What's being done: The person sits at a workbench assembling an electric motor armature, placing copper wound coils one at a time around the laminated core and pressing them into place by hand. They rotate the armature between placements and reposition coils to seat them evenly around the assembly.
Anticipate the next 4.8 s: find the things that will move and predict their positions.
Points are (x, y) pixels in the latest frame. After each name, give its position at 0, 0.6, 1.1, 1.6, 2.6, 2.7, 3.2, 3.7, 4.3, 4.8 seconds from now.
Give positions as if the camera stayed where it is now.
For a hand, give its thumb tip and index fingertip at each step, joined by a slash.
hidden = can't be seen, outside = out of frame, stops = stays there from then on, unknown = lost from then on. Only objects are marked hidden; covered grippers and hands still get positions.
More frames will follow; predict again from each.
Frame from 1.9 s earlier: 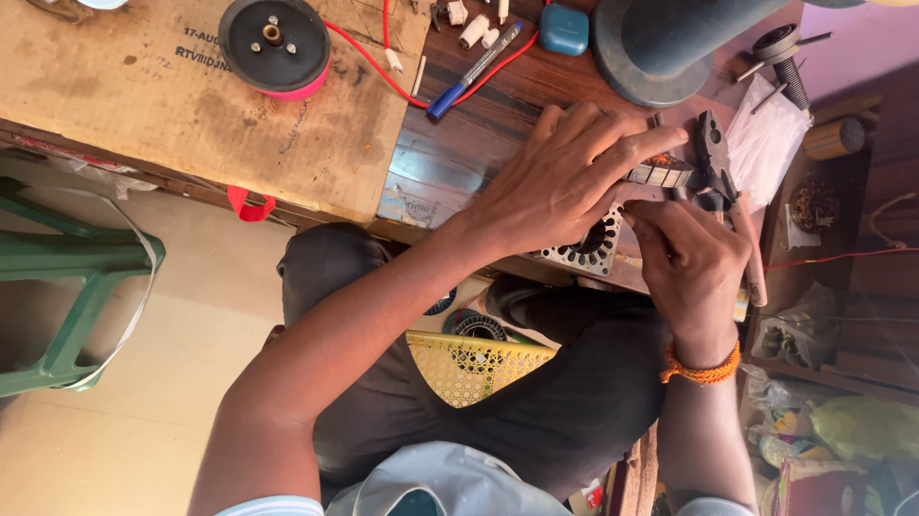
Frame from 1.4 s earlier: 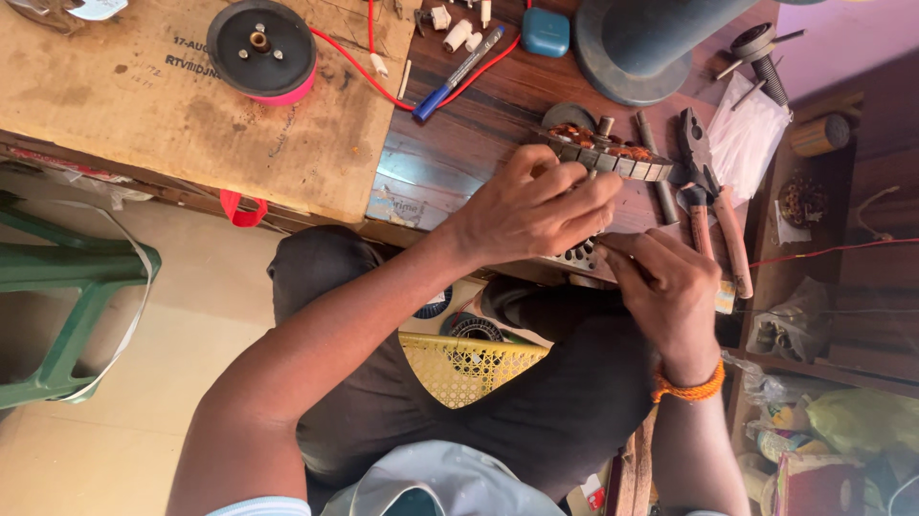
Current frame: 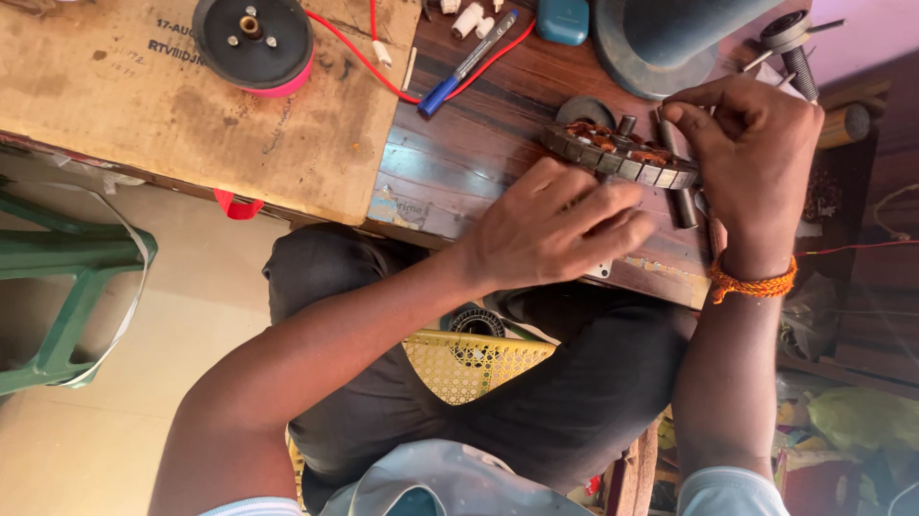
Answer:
left hand: (622, 217)/(635, 209) (603, 181)/(658, 112) (605, 181)/(650, 135) (604, 184)/(653, 150) (589, 180)/(652, 152) (596, 180)/(653, 151) (610, 197)/(634, 187) (608, 193)/(599, 185) (603, 181)/(598, 176) (604, 195)/(604, 185)
right hand: (679, 103)/(684, 97) (703, 192)/(711, 180) (669, 203)/(675, 199) (674, 205)/(678, 199) (667, 212)/(664, 205) (652, 217)/(644, 205) (623, 236)/(624, 217) (654, 247)/(653, 232) (669, 124)/(663, 113) (662, 99)/(667, 92)

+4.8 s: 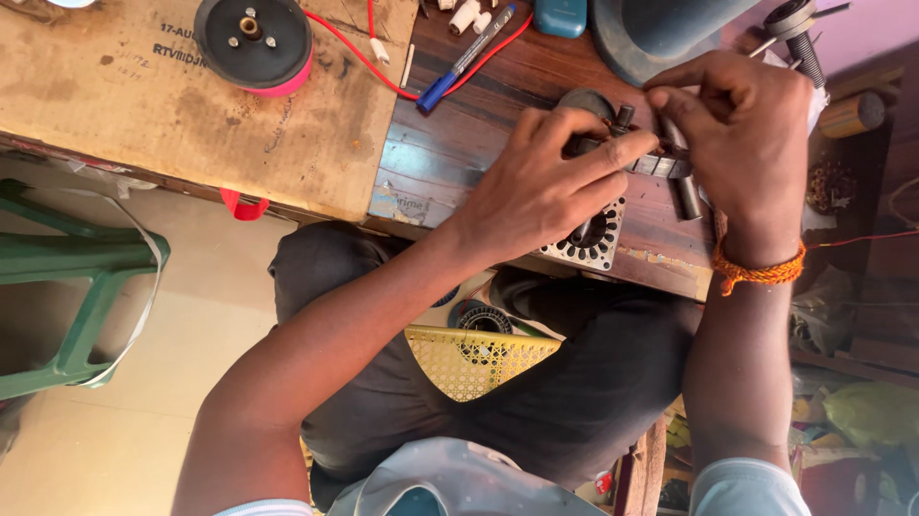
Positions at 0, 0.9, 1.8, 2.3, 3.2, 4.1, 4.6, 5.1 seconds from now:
left hand: (605, 188)/(605, 178) (606, 171)/(630, 145) (601, 180)/(588, 171) (612, 178)/(597, 168) (603, 188)/(600, 182) (606, 180)/(644, 162) (596, 154)/(661, 115) (598, 183)/(654, 185)
right hand: (661, 90)/(666, 83) (649, 205)/(652, 197) (639, 231)/(640, 217) (663, 118)/(668, 105) (682, 114)/(688, 106) (697, 92)/(710, 84) (715, 179)/(729, 170) (636, 221)/(639, 207)

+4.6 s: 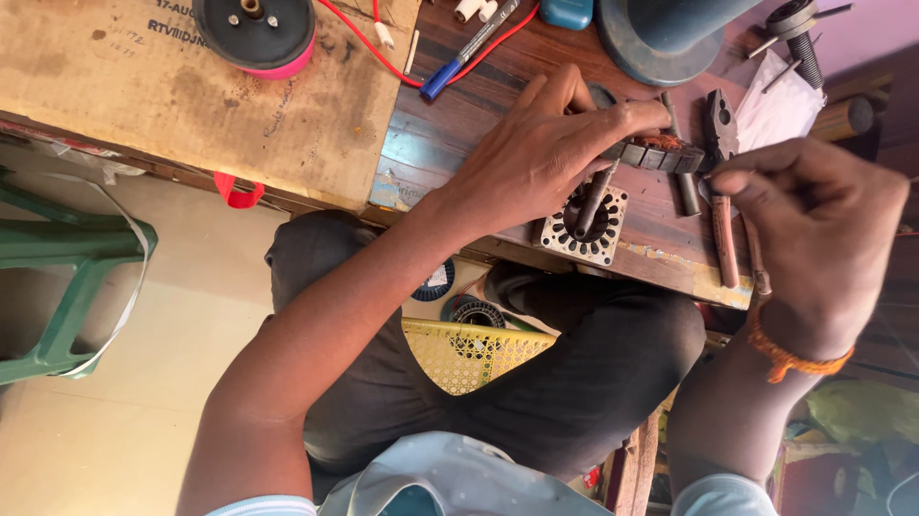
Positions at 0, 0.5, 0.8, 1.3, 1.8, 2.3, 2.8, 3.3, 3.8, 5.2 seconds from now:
left hand: (599, 149)/(667, 111) (600, 178)/(657, 181) (601, 178)/(630, 170) (622, 180)/(605, 163) (610, 177)/(607, 167) (600, 186)/(631, 174) (561, 166)/(635, 121) (555, 164)/(607, 130) (581, 176)/(656, 181) (610, 178)/(596, 174)
right hand: (717, 176)/(731, 168) (635, 218)/(639, 203) (639, 241)/(641, 216) (698, 204)/(704, 197) (668, 98)/(668, 92) (666, 96)/(666, 91) (727, 129)/(734, 125) (667, 199)/(672, 198) (616, 217)/(614, 204) (668, 124)/(672, 114)

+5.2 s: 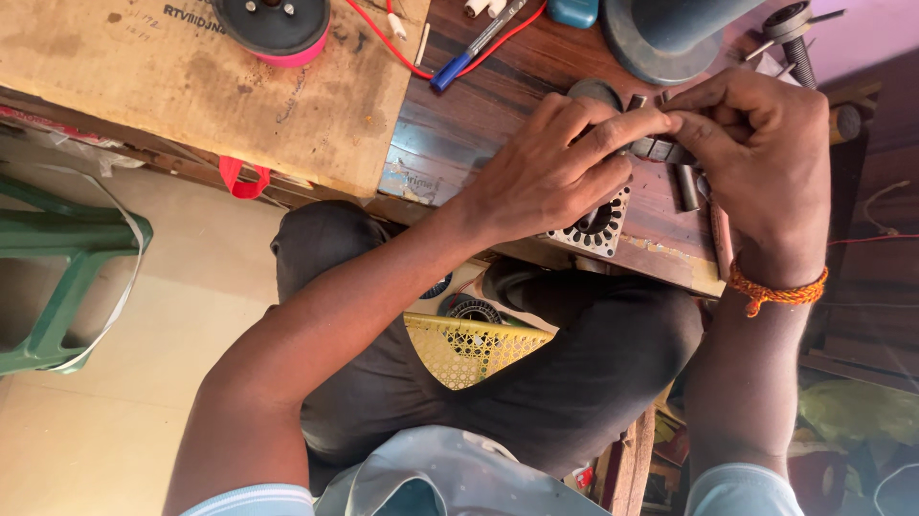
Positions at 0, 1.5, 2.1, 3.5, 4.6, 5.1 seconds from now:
left hand: (611, 174)/(598, 170) (592, 154)/(651, 127) (605, 171)/(659, 166) (614, 173)/(601, 166) (597, 158)/(646, 131) (605, 177)/(659, 175)
right hand: (669, 121)/(673, 112) (740, 167)/(751, 161) (621, 206)/(621, 199) (686, 111)/(690, 109) (696, 179)/(705, 174) (638, 201)/(645, 210)

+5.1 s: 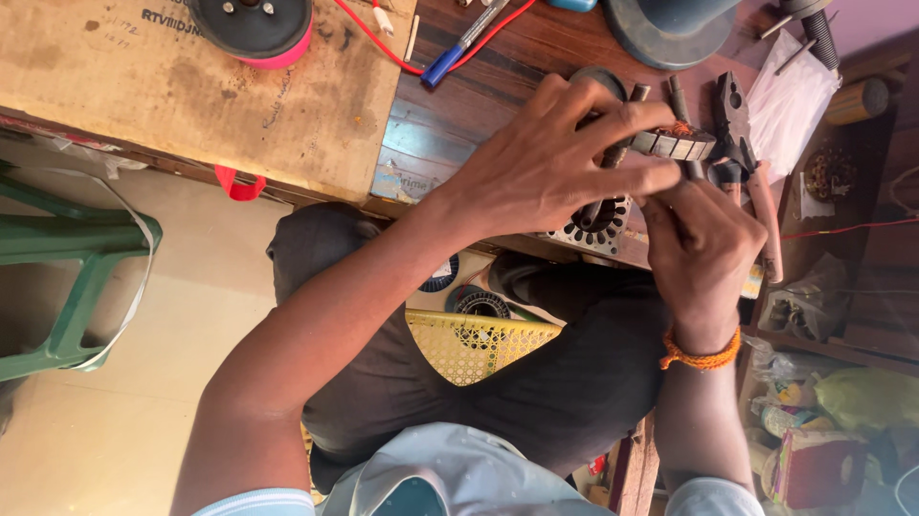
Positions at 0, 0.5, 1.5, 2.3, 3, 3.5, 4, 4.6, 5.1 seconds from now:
left hand: (608, 169)/(664, 167) (618, 161)/(619, 152) (610, 182)/(611, 156) (594, 162)/(625, 148) (604, 183)/(649, 176) (613, 166)/(613, 159) (612, 160)/(612, 153) (620, 164)/(633, 151) (605, 160)/(627, 148)
right hand: (645, 192)/(652, 202) (671, 220)/(673, 211) (694, 87)/(694, 83) (757, 121)/(771, 115) (647, 191)/(654, 208) (657, 232)/(661, 219) (703, 100)/(713, 92) (725, 72)/(734, 72) (729, 186)/(735, 172)

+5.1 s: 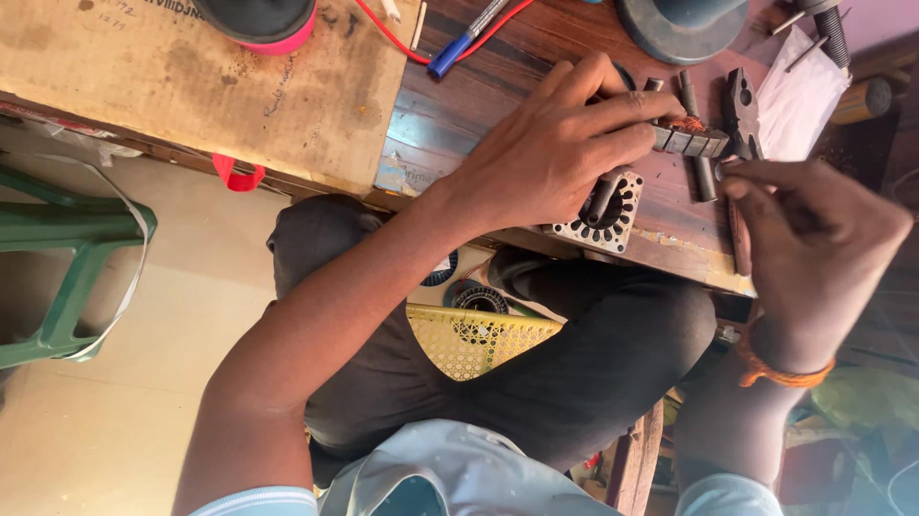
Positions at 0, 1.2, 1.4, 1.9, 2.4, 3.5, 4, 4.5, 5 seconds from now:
left hand: (612, 156)/(635, 144) (605, 170)/(650, 164) (622, 172)/(649, 166) (626, 157)/(618, 146) (625, 153)/(618, 146) (634, 169)/(669, 134) (619, 173)/(625, 160) (624, 137)/(651, 126) (602, 140)/(661, 107)
right hand: (737, 184)/(745, 170) (657, 191)/(663, 192) (643, 203)/(643, 195) (679, 210)/(685, 200) (710, 110)/(707, 99) (699, 88)/(704, 79) (710, 62)/(722, 55) (775, 145)/(792, 135) (734, 161)/(748, 152)

